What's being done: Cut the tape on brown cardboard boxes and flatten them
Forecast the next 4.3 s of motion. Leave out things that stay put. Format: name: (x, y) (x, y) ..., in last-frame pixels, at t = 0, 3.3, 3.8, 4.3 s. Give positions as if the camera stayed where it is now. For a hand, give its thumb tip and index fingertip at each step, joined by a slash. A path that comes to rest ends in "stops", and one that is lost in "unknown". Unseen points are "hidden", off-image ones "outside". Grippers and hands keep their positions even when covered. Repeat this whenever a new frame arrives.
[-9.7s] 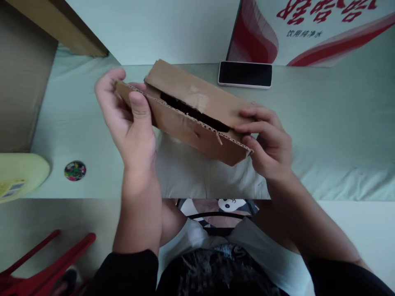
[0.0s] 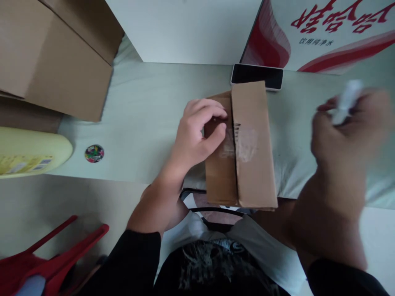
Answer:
small brown cardboard box: (242, 146) (233, 139) (221, 121) (223, 112)

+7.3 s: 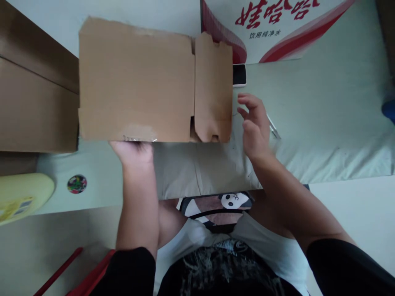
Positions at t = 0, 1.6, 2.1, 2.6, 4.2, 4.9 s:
small brown cardboard box: (154, 84) hidden outside (335, 30) stops
small brown cardboard box: (38, 99) (38, 99) (38, 99) (38, 99) (198, 159) (181, 145)
left hand: (106, 111)/(121, 101) (127, 118)/(129, 124) (127, 118)/(128, 123) (110, 122)/(112, 131) (62, 140)/(69, 130) (62, 120)/(95, 119)

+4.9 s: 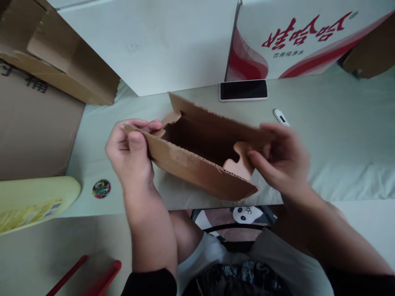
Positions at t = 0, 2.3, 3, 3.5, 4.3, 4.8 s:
small brown cardboard box: (201, 152) (231, 133) (221, 149) (221, 148) (246, 151) (246, 150)
white utility knife: (282, 120) (282, 120) (282, 120) (288, 119) (320, 180) (309, 185)
right hand: (248, 152)/(253, 134) (272, 167)/(260, 121) (267, 130)/(266, 120) (289, 128)/(290, 117) (269, 162)/(268, 159) (264, 162)/(259, 158)

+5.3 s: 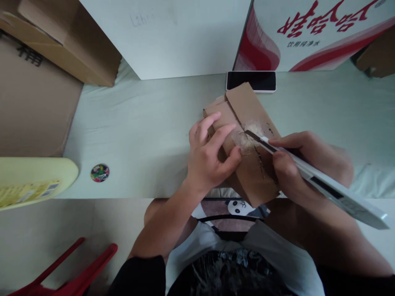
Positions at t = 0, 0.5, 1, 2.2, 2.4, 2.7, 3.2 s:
white utility knife: (318, 179) (303, 176) (284, 183) (298, 191) (301, 194) (305, 198) (292, 195)
right hand: (270, 154)/(266, 154) (263, 154)/(260, 148) (257, 158)/(253, 154) (265, 161)/(260, 163) (267, 162)/(263, 166) (270, 163)/(266, 169) (261, 166)/(258, 166)

